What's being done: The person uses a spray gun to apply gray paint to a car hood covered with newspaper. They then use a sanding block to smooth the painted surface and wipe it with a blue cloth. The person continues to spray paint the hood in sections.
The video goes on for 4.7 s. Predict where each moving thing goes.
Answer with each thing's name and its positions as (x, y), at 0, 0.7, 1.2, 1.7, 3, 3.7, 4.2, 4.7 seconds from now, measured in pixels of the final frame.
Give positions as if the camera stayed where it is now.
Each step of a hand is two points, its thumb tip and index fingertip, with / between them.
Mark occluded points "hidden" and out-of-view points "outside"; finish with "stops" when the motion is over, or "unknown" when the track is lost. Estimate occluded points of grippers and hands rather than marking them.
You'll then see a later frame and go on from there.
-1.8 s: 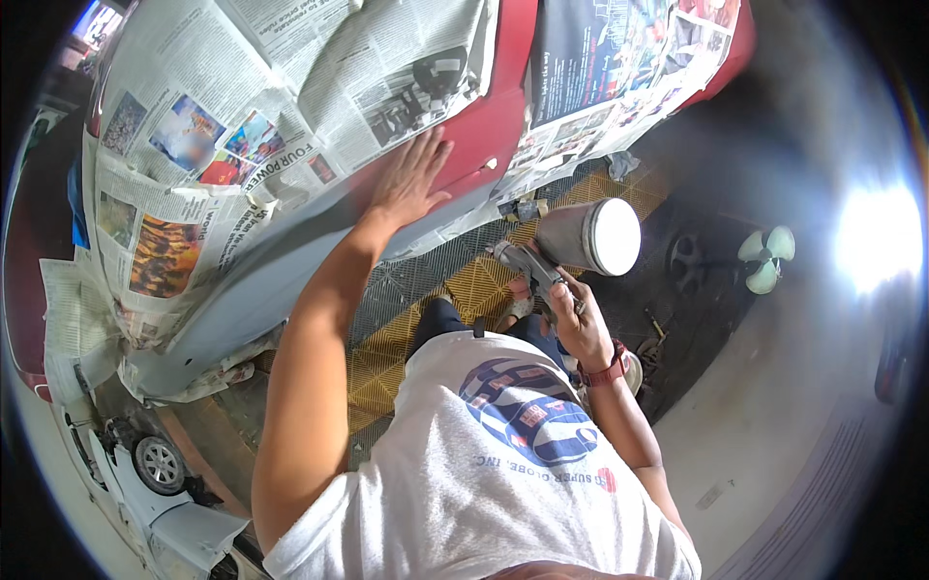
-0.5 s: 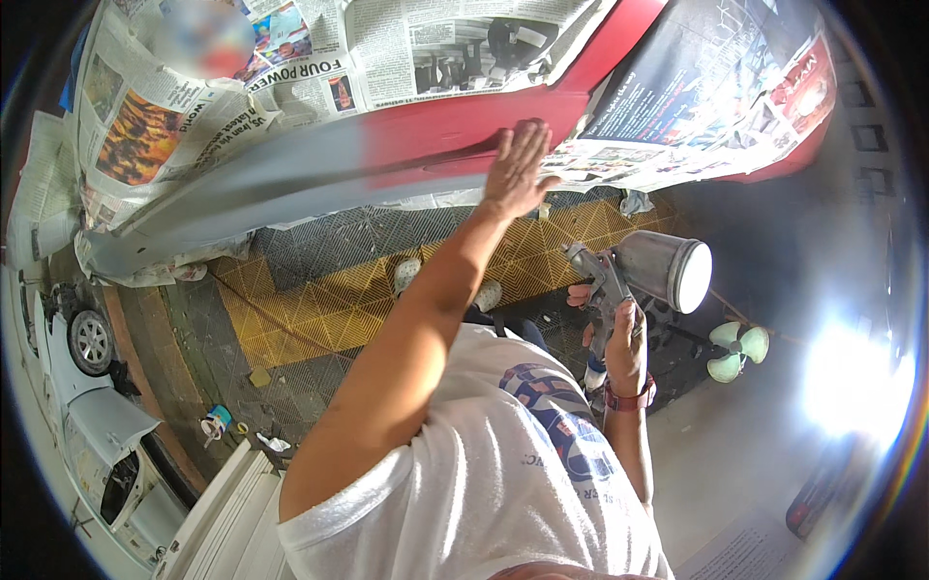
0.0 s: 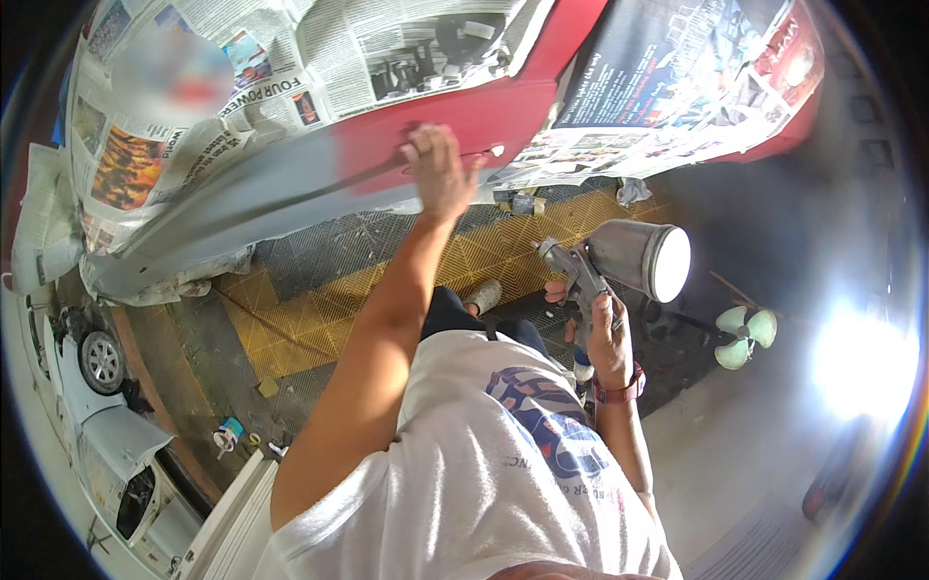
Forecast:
metal spray gun with white-lidded cup: (613, 262) (601, 249) (540, 221) (365, 224) (193, 332) (142, 310) (138, 306) (149, 310)
left hand: (483, 159)/(439, 121) (348, 181)/(305, 163) (425, 155)/(404, 111) (252, 217)/(233, 185) (221, 230)/(203, 197) (146, 271)/(126, 270) (178, 258)/(160, 233) (180, 236)/(157, 228)
right hand: (606, 289)/(567, 278) (595, 279)/(563, 259) (540, 258)/(508, 246) (347, 274)/(366, 246) (186, 362)/(202, 325) (138, 335)/(150, 310) (132, 334)/(150, 306) (145, 338)/(164, 326)

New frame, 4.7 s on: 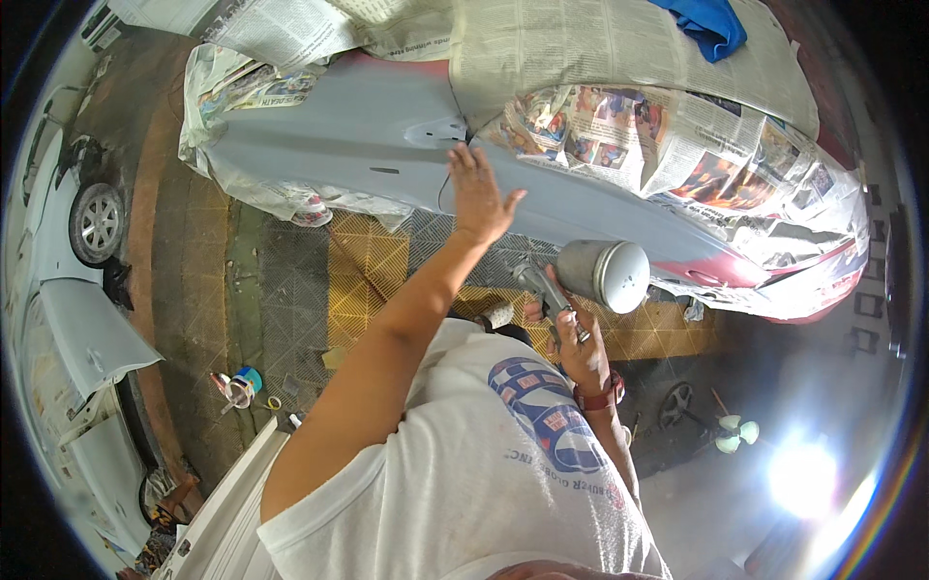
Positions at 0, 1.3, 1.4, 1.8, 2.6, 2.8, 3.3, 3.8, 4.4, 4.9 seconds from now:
metal spray gun with white-lidded cup: (579, 278) (579, 242) (578, 236) (570, 232) (550, 213) (547, 216) (545, 214) (558, 233) (423, 177) (328, 165)
left hand: (523, 188)/(476, 147) (464, 125)/(411, 93) (501, 145)/(459, 98) (472, 141)/(429, 103) (405, 84)/(370, 50) (409, 93)/(380, 60) (385, 98)/(346, 69) (381, 133)/(346, 116) (344, 133)/(317, 109) (257, 123)/(237, 110)
right hand: (563, 309)/(552, 300) (557, 284)/(554, 266) (556, 278)/(559, 259) (548, 276)/(551, 256) (530, 256)/(526, 246) (528, 266)/(534, 250) (531, 261)/(519, 255) (555, 274)/(524, 246) (415, 204)/(402, 200) (308, 202)/(322, 190)

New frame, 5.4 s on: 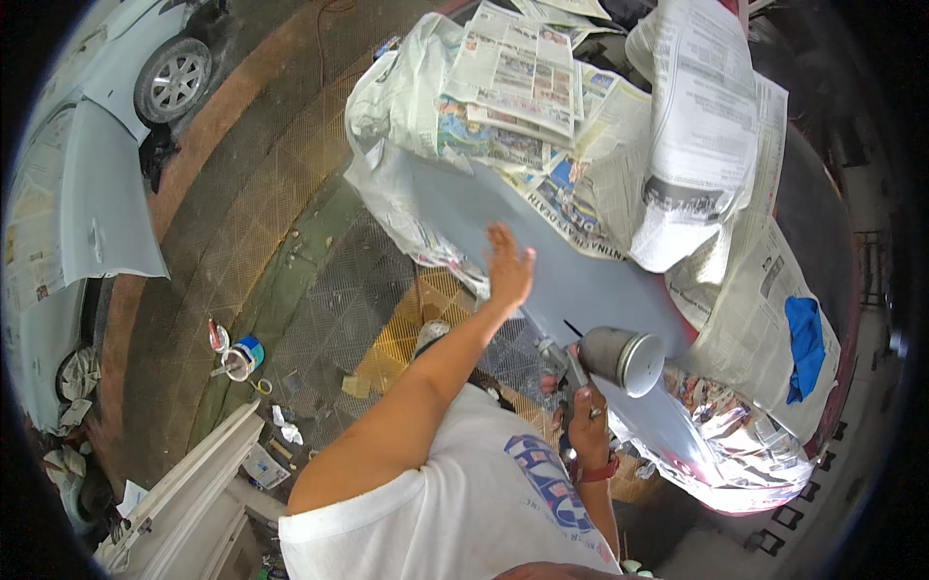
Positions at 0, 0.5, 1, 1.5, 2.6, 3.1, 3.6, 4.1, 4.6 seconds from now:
metal spray gun with white-lidded cup: (599, 360) (585, 361) (573, 360) (570, 363) (574, 376) (580, 374) (589, 370) (582, 370) (597, 398)
left hand: (530, 245)/(496, 223) (433, 172)/(419, 170) (420, 180)/(426, 189) (444, 222)/(440, 227) (508, 287)/(524, 302) (443, 192)/(422, 196) (453, 201)/(433, 202) (474, 204)/(443, 189) (563, 278)/(527, 233)
right hand: (580, 385)/(570, 359) (562, 386)/(554, 364) (545, 386)/(543, 357) (540, 390)/(538, 362) (545, 401)/(546, 375) (552, 398)/(550, 372) (562, 395)/(562, 370) (558, 394)/(555, 364) (572, 416)/(571, 388)

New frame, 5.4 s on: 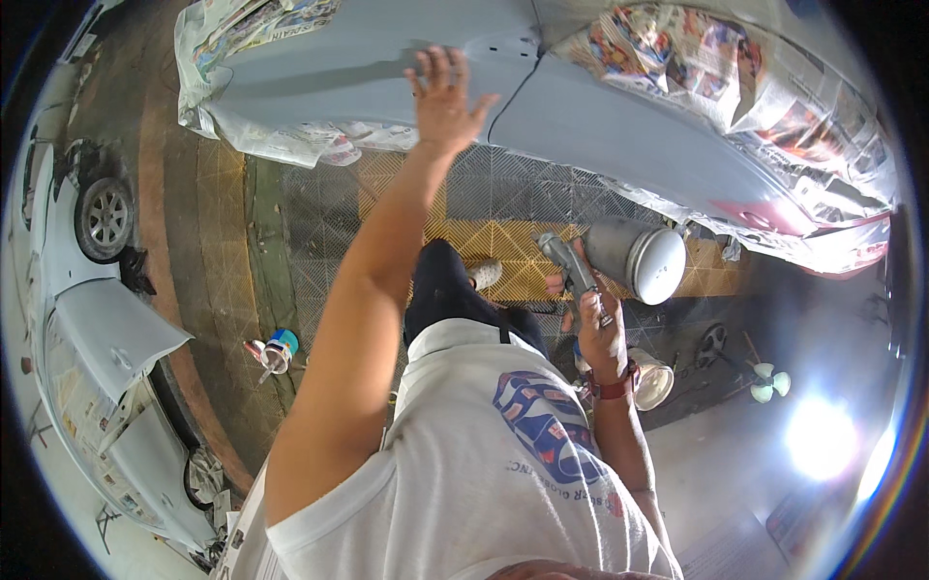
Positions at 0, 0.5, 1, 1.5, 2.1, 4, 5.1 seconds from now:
metal spray gun with white-lidded cup: (610, 261) (617, 238) (541, 176) (516, 182) (517, 191) (498, 191) (531, 206)
left hand: (495, 96)/(454, 49) (471, 123)/(442, 82) (417, 121)/(382, 89) (473, 152)/(483, 131) (475, 140)/(465, 108) (379, 128)/(329, 112) (471, 141)/(458, 132)
right hand: (589, 291)/(578, 248) (600, 271)/(579, 229) (531, 207)/(519, 179) (507, 204)/(496, 175) (505, 212)/(500, 183) (487, 208)/(480, 184) (519, 213)/(515, 193)

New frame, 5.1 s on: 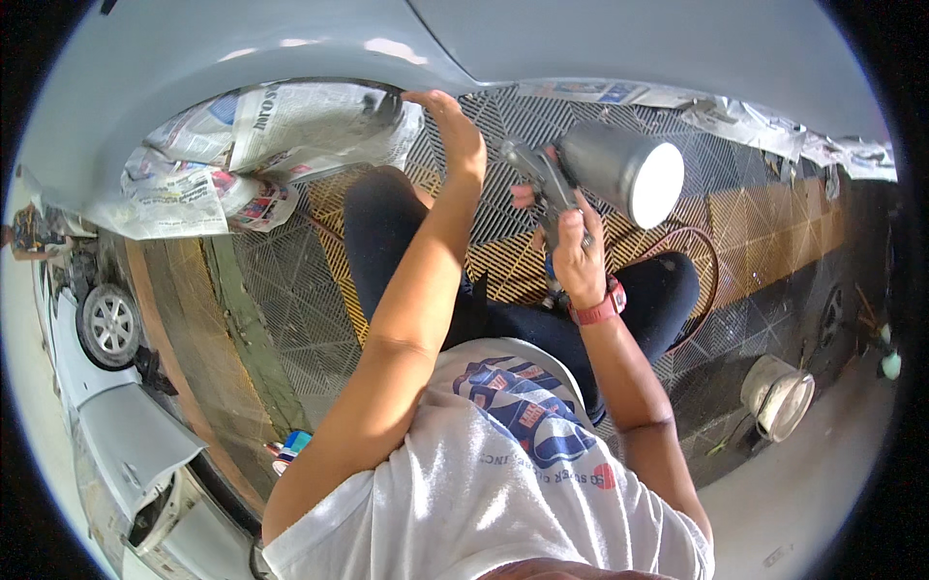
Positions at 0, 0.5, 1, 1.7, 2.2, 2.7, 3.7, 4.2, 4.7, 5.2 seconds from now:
metal spray gun with white-lidded cup: (591, 174) (561, 160) (591, 146) (591, 143) (592, 152) (585, 149) (581, 148) (582, 148) (587, 150) (600, 148)
left hand: (426, 94)/(412, 97) (410, 99)/(446, 74) (445, 97)/(465, 88) (403, 102)/(417, 99) (482, 72)/(487, 94) (455, 81)/(452, 88) (460, 83)/(462, 93) (480, 84)/(487, 103) (461, 92)/(459, 89) (456, 88)/(480, 90)
right hand: (567, 201)/(544, 157) (534, 193)/(528, 166) (562, 168)/(544, 164) (563, 167)/(550, 158) (561, 174)/(549, 165) (558, 170)/(547, 160) (555, 168)/(545, 157) (555, 168)/(544, 158) (560, 169)/(547, 158) (573, 162)/(557, 159)

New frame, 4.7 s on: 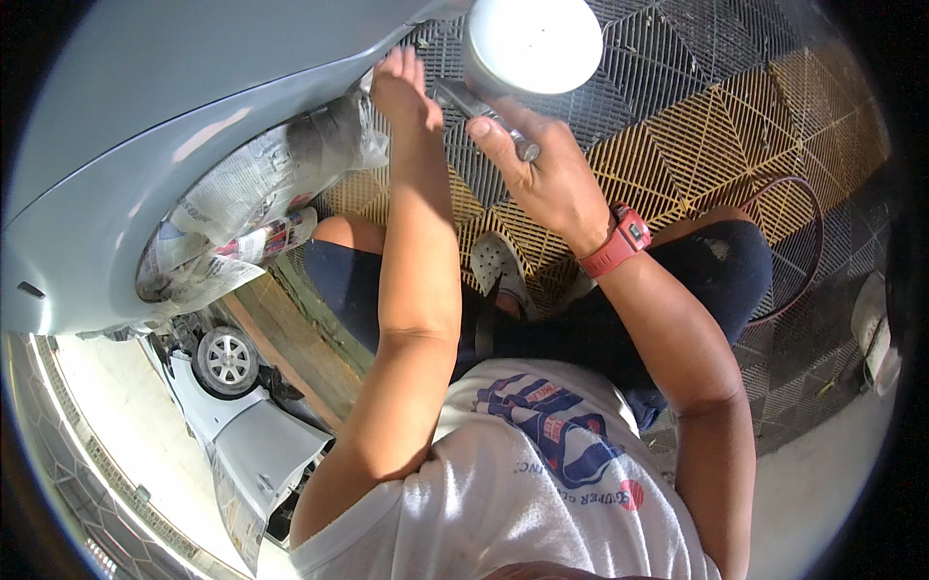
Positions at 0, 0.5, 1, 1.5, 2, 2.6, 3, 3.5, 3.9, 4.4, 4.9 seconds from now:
metal spray gun with white-lidded cup: (515, 67) (538, 54) (525, 65) (531, 59) (513, 60) (499, 56) (489, 55) (499, 56) (501, 53) (520, 40) (490, 54)
left hand: (386, 56)/(392, 49) (346, 73)/(366, 60) (364, 71)/(384, 58) (357, 83)/(361, 63) (382, 61)/(384, 36) (332, 279)/(306, 260) (348, 207)/(334, 174) (397, 57)/(400, 39) (352, 95)/(355, 82) (413, 42)/(423, 31) (373, 82)/(384, 68)
right hand: (467, 125)/(474, 102) (488, 102)/(494, 94) (474, 121)/(481, 96) (480, 116)/(486, 93) (468, 121)/(477, 97) (459, 118)/(471, 99) (452, 114)/(458, 97) (458, 123)/(464, 100) (459, 121)/(467, 101) (480, 96)/(478, 98) (456, 123)/(460, 103)

